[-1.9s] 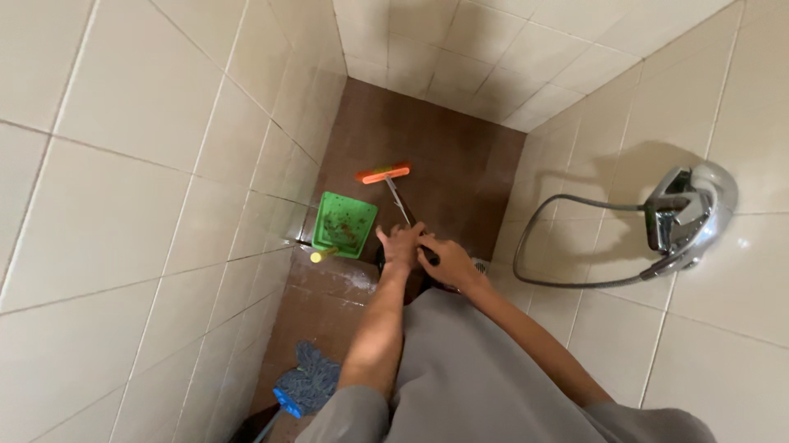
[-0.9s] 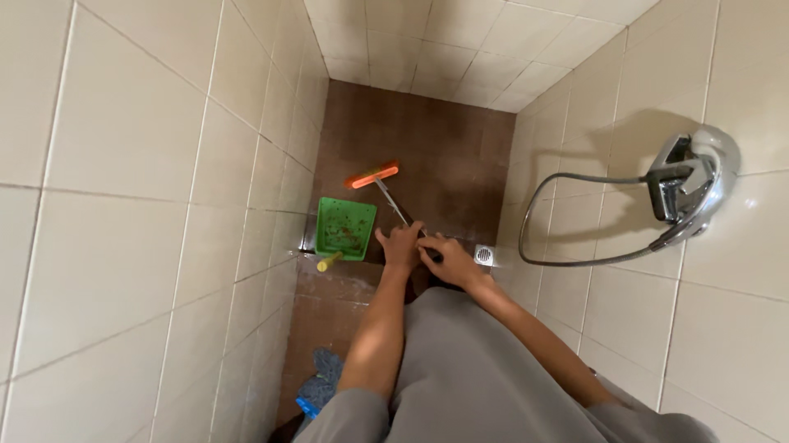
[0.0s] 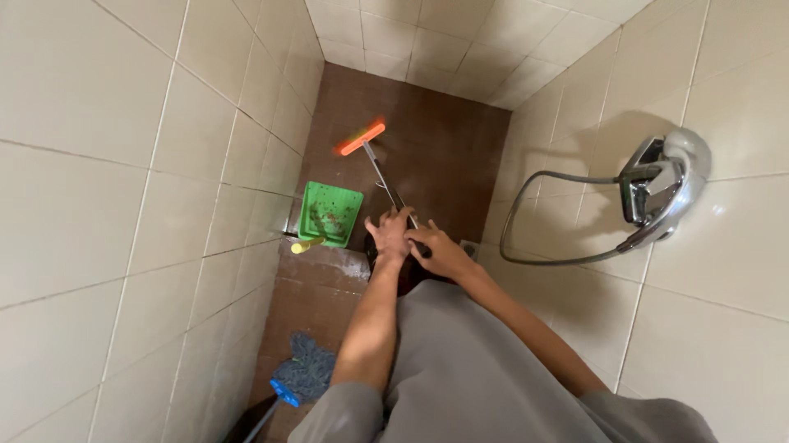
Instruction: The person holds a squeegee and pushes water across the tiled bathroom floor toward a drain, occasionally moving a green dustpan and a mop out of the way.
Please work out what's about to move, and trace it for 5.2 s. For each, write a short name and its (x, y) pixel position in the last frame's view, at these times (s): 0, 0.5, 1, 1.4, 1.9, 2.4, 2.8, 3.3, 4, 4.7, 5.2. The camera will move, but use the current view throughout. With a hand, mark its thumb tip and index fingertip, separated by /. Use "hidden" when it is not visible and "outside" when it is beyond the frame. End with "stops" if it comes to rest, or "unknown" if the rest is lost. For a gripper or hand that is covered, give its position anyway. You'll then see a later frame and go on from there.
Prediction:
orange broom with metal handle: (381, 176) (370, 212) (357, 211) (343, 228) (348, 245) (348, 241) (340, 257) (334, 264) (312, 279) (312, 248) (305, 277)
left hand: (409, 238)/(410, 212) (415, 249)/(412, 232) (397, 262)/(397, 244) (372, 277)/(372, 267) (371, 293)/(369, 282) (370, 293)/(369, 282) (363, 304)/(363, 293) (360, 311)/(363, 298) (359, 316)/(361, 305) (347, 274)/(350, 256) (339, 280)/(345, 271)
right hand: (411, 248)/(405, 239) (421, 259)/(414, 253) (400, 287)/(394, 279) (363, 308)/(360, 298) (360, 326)/(358, 315) (358, 331)/(358, 321) (355, 344)/(350, 337) (348, 349)/(348, 338) (361, 344)/(361, 334) (350, 300)/(353, 292) (337, 304)/(339, 293)

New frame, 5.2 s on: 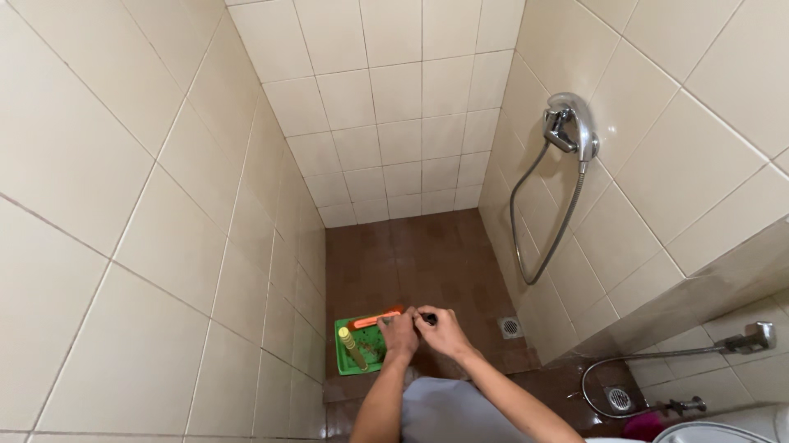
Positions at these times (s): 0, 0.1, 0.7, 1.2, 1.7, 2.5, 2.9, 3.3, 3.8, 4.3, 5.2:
orange broom with metal handle: (385, 319) (385, 316) (384, 296) (392, 305) (393, 316) (380, 322) (380, 320) (393, 310) (416, 301) (458, 327) (502, 268)
left hand: (413, 324)/(416, 316) (412, 325)/(415, 317) (417, 318)/(418, 309) (421, 348)/(420, 329) (420, 331)/(422, 328) (413, 322)/(414, 313) (411, 314)/(415, 307) (417, 326)/(417, 308) (440, 334)/(441, 324) (482, 373)/(479, 364) (529, 316)/(527, 303)
right hand: (417, 316)/(416, 312) (417, 317)/(417, 313) (423, 320)/(422, 312) (421, 352)/(420, 345) (421, 339)/(418, 335) (418, 316)/(417, 310) (419, 314)/(416, 307) (422, 328)/(420, 318) (438, 352)/(436, 343) (475, 390)/(475, 380) (536, 324)/(530, 315)

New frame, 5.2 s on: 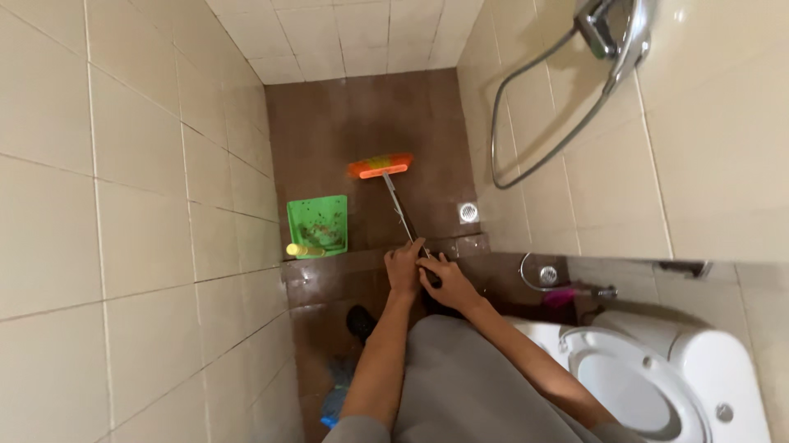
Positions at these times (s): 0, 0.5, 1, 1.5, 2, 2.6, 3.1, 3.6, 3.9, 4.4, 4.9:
orange broom with metal handle: (397, 203) (407, 186) (393, 184) (370, 165) (317, 105) (315, 95) (357, 97) (368, 100) (363, 89) (356, 98) (346, 85)
left hand: (423, 254)/(423, 240) (440, 231)/(437, 213) (431, 240)/(428, 215) (416, 213)/(412, 192) (365, 152)/(363, 141) (374, 125)/(367, 107) (405, 142)/(396, 113) (418, 143)/(404, 119) (414, 138)/(404, 111) (389, 137)/(388, 117) (377, 127)/(373, 105)
right hand: (422, 274)/(417, 264) (448, 244)/(444, 234) (440, 242)/(434, 232) (422, 217)/(416, 207) (360, 143)/(355, 135) (369, 115)/(363, 110) (400, 127)/(395, 120) (417, 142)/(408, 134) (414, 136)/(407, 126) (389, 134)/(381, 121) (377, 127)/(371, 115)

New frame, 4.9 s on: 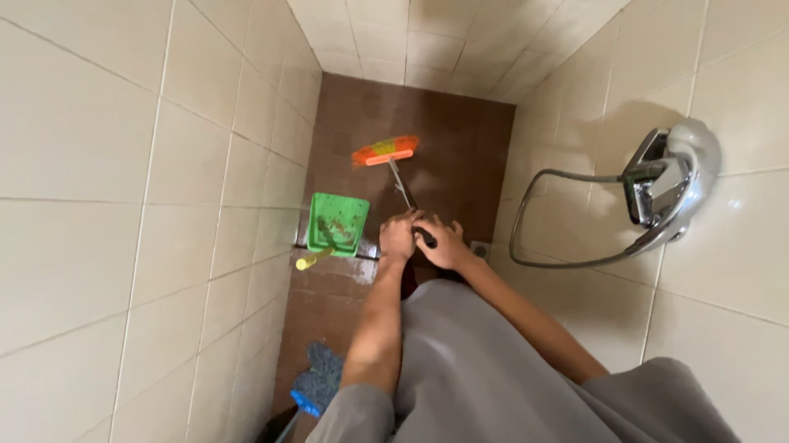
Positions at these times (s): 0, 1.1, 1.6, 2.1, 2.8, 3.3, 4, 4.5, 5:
orange broom with metal handle: (401, 185) (382, 180) (366, 159) (380, 152) (376, 219) (373, 232) (368, 197) (368, 195) (372, 219)
left hand: (418, 237)/(421, 214) (415, 231)/(412, 206) (398, 208)/(396, 183) (397, 206)/(388, 185) (420, 228)/(404, 218) (431, 248)/(415, 223) (407, 212)/(408, 200) (407, 210)/(402, 200) (416, 224)/(409, 213)
right hand: (418, 241)/(416, 224) (417, 236)/(410, 223) (398, 213)/(396, 208) (380, 218)/(387, 195) (422, 261)/(416, 252) (434, 266)/(424, 257) (394, 222)/(402, 207) (396, 227)/(394, 207) (411, 237)/(403, 215)

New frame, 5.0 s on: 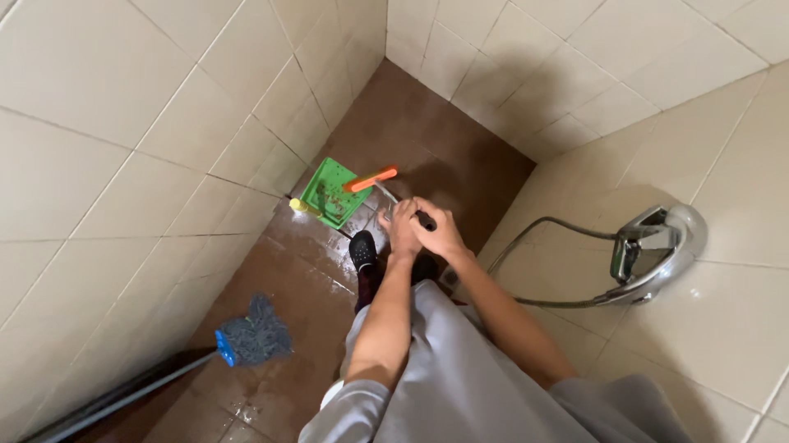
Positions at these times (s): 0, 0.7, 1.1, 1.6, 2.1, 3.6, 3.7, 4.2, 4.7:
orange broom with metal handle: (386, 193) (384, 181) (374, 179) (351, 198) (343, 219) (379, 168) (379, 165) (384, 168) (367, 203)
left hand: (420, 218)/(419, 207) (420, 201)/(411, 181) (402, 213)/(402, 201) (384, 229)/(381, 217) (383, 242)/(375, 229) (405, 207)/(407, 192) (405, 204)/(404, 194) (407, 218)/(406, 204) (411, 239)/(406, 225)
right hand: (414, 220)/(415, 199) (413, 214)/(409, 200) (388, 219)/(382, 204) (373, 241)/(359, 225) (376, 257)/(359, 246) (383, 207)/(385, 201) (384, 209)/(386, 209) (382, 217)/(388, 215) (395, 250)/(393, 246)

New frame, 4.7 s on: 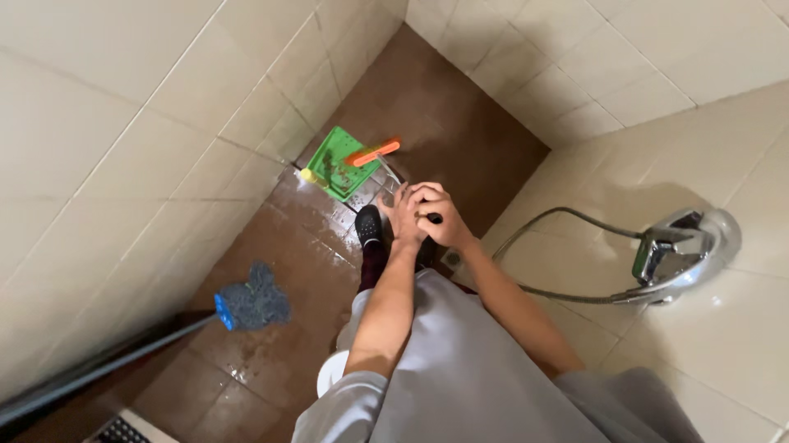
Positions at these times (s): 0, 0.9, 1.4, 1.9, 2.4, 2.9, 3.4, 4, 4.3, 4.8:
orange broom with metal handle: (390, 170) (405, 185) (415, 154) (410, 144) (405, 159) (389, 169) (372, 183) (400, 140) (410, 140) (398, 148)
left hand: (430, 210)/(426, 195) (451, 208)/(448, 197) (449, 195)/(451, 182) (436, 187)/(437, 175) (439, 194)/(441, 180) (426, 197)/(425, 187) (424, 200)/(421, 190) (436, 192)/(442, 177) (427, 194)/(434, 182) (419, 185)/(422, 178)
right hand: (420, 222)/(418, 217) (442, 224)/(444, 225) (438, 216)/(441, 213) (426, 188)/(431, 191) (434, 194)/(440, 198) (420, 211)/(430, 215) (427, 212)/(430, 215) (434, 194)/(439, 201) (416, 201)/(420, 202) (407, 197)/(413, 204)

